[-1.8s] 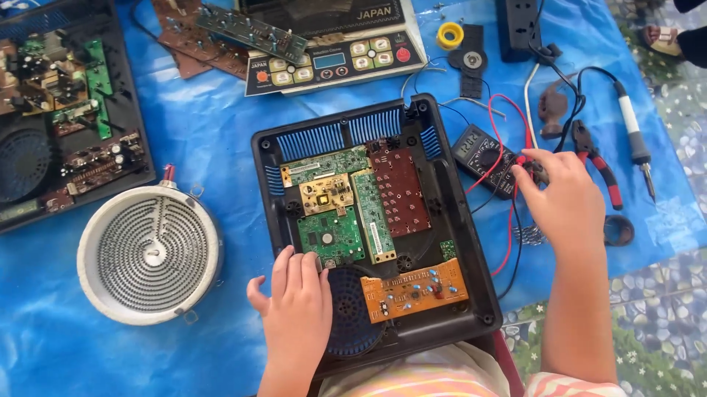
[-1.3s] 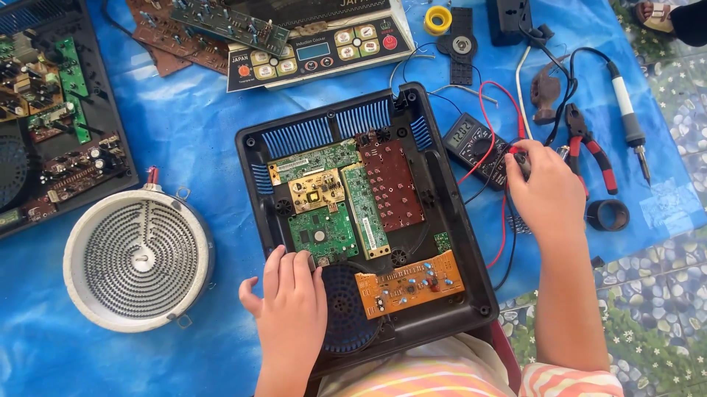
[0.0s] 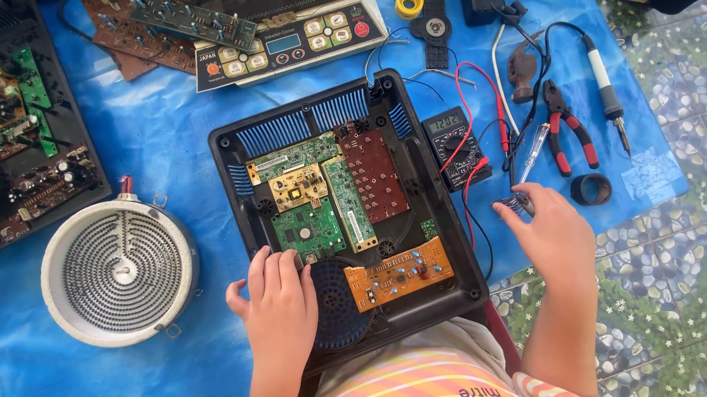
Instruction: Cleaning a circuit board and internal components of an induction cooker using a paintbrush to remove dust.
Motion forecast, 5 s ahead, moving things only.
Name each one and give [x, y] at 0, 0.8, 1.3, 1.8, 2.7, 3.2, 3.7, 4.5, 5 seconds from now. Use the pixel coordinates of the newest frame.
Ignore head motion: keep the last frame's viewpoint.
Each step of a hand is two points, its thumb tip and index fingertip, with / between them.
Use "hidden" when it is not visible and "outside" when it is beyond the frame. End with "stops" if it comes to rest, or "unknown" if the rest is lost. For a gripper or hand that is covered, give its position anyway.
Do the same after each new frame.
paintbrush with dark handle: [524, 203] [508, 205] [514, 203] [537, 192] [554, 230] [562, 196] [422, 273] [400, 262] [382, 238]
small metal coil spring: hidden hidden hidden hidden hidden [549, 193] [379, 258] [305, 254] [297, 253]
left hand: [305, 270]/[294, 253] [302, 273]/[291, 256] [304, 272]/[292, 257] [306, 274]/[294, 257] [309, 273]/[299, 260] [307, 274]/[297, 260] [352, 294]/[341, 246] [312, 268]/[307, 241] [309, 269]/[283, 248]
right hand: [499, 206]/[518, 192] [482, 212]/[497, 193] [490, 198]/[502, 198] [501, 182]/[510, 176] [534, 224]/[548, 229] [524, 185]/[543, 179] [367, 288]/[392, 258] [489, 250]/[428, 255] [447, 237]/[412, 247]

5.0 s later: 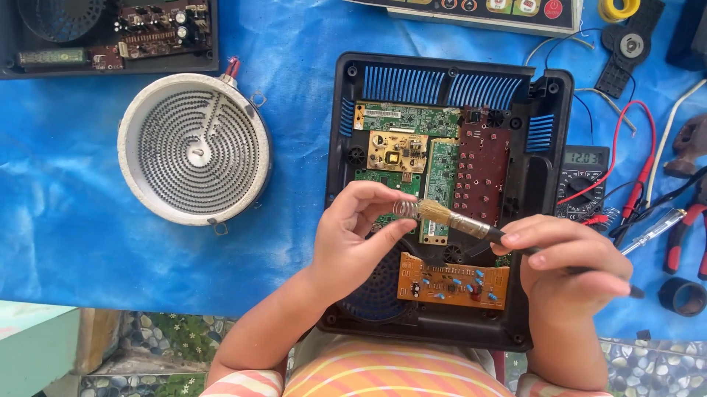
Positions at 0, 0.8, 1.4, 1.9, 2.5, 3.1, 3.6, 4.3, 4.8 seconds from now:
paintbrush with dark handle: [514, 241] [506, 227] [498, 226] [495, 226] [498, 227] [494, 224] [491, 228] [488, 230] [485, 233]
small metal coil spring: [405, 210] [410, 213] [404, 208] [402, 203] [402, 204] [397, 197] [401, 202] [397, 212] [396, 215]
left hand: [409, 231]/[394, 198] [401, 223]/[411, 190] [406, 230]/[412, 196] [403, 221]/[410, 189] [407, 227]/[401, 194] [399, 213]/[407, 180] [398, 216]/[414, 184] [409, 236]/[416, 204] [409, 236]/[415, 211]
right hand: [622, 291]/[539, 266] [609, 228]/[540, 235] [581, 238]/[525, 239] [579, 252]/[516, 247] [581, 245]/[521, 245] [569, 253]/[513, 245] [573, 242]/[518, 245] [565, 229]/[513, 237] [562, 237]/[511, 241]

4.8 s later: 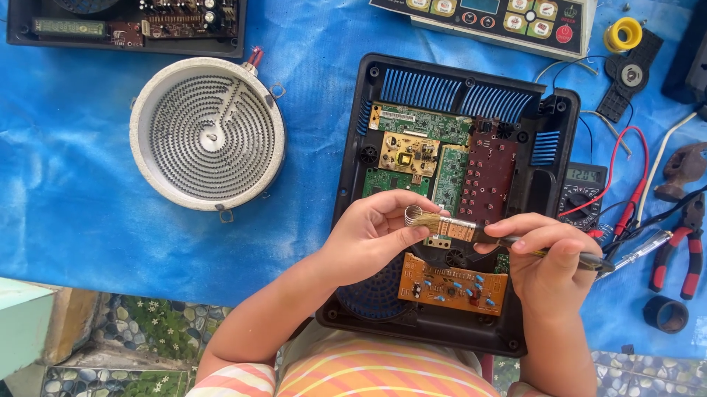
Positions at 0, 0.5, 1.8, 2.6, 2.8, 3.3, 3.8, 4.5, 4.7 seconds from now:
paintbrush with dark handle: [499, 239] [498, 240] [509, 234] [529, 240] [525, 237] [521, 239] [519, 241] [513, 239] [512, 239]
small metal coil spring: [413, 215] [411, 213] [409, 208] [426, 216] [428, 216] [428, 215] [428, 214] stops
left hand: [424, 237]/[433, 213] [423, 232]/[439, 203] [415, 222]/[437, 182] [420, 230]/[430, 198] [419, 229]/[428, 203] [420, 231]/[429, 206] [422, 232]/[431, 207] [426, 238]/[419, 208] [429, 238]/[414, 211]
right hand: [576, 249]/[523, 249] [570, 254]/[517, 255] [592, 248]/[534, 247] [629, 244]/[565, 251] [618, 238]/[561, 246] [605, 239]/[554, 251] [605, 252]/[554, 248] [593, 259]/[535, 253] [582, 266]/[529, 253]

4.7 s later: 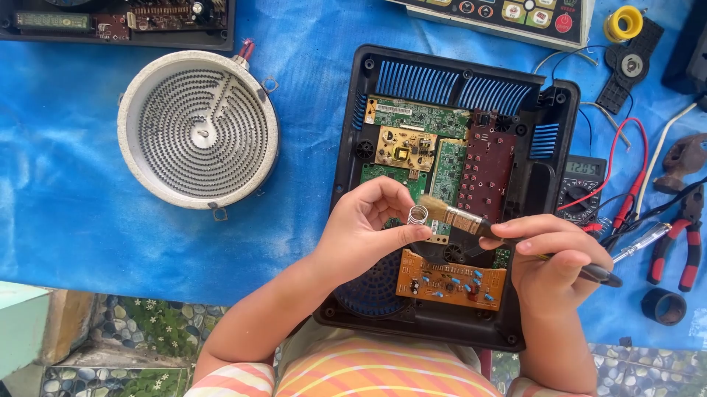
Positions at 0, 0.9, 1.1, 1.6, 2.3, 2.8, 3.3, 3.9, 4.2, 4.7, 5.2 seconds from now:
paintbrush with dark handle: [508, 237] [519, 246] [519, 247] [517, 241] [502, 248] [483, 248] [500, 256] [523, 261] [522, 248] [518, 216] [506, 223]
small metal coil spring: [418, 216] [422, 211] [429, 214] [432, 215] [414, 213] [405, 199] [406, 190] [414, 188] [417, 190] [412, 186] [411, 178]
left hand: [424, 237]/[409, 210] [421, 231]/[419, 202] [424, 237]/[432, 201] [422, 241]/[438, 202] [422, 239]/[431, 207] [419, 217]/[411, 193] [419, 211]/[425, 176] [416, 204]/[418, 160] [417, 208]/[429, 162] [405, 195]/[424, 154] [402, 194]/[422, 153]
right hand: [580, 265]/[526, 252] [626, 261]/[559, 262] [630, 260]/[564, 264] [620, 253]/[554, 252] [585, 283]/[528, 270] [534, 292]/[492, 279] [566, 313]/[501, 289] [617, 314]/[533, 289] [616, 319]/[518, 291] [578, 230]/[553, 214] [553, 227]/[538, 220]

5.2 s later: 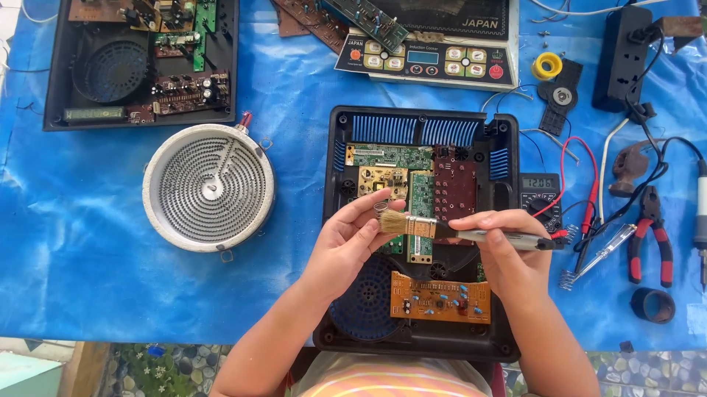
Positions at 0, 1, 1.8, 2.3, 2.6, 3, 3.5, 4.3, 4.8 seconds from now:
paintbrush with dark handle: [458, 233] [455, 234] [450, 242] [445, 238] [440, 241] [440, 238] [444, 231] [453, 235] [463, 240]
small metal coil spring: [381, 210] [379, 214] [370, 215] [370, 213] [367, 214] [367, 211] [376, 207] [377, 205] [376, 212]
left hand: [376, 222]/[387, 190] [384, 221]/[391, 195] [383, 226]/[381, 209] [367, 213]/[388, 183] [359, 211]/[389, 183] [348, 207]/[385, 178] [372, 209]/[386, 181] [380, 215]/[384, 187] [373, 212]/[385, 204]
right hand: [492, 230]/[481, 227] [477, 234]/[469, 235] [460, 254]/[457, 246] [454, 251]/[452, 242] [451, 255]/[449, 247] [448, 254]/[447, 246] [454, 246]/[450, 236] [469, 250]/[465, 241] [486, 247]/[483, 240]

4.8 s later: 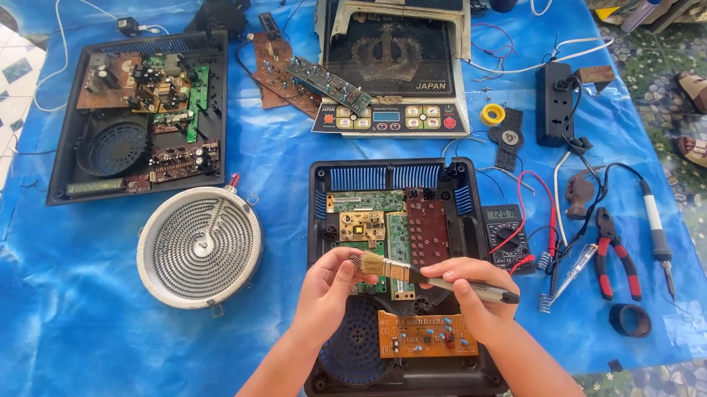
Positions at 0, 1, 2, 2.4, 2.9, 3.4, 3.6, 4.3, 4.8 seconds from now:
paintbrush with dark handle: [433, 279] [436, 273] [446, 264] stops
left hand: [353, 263]/[364, 255] [365, 273]/[367, 250] stops
right hand: [454, 283]/[451, 276] [463, 276]/[457, 271] [473, 264]/[465, 262] [474, 262]/[466, 260] stops

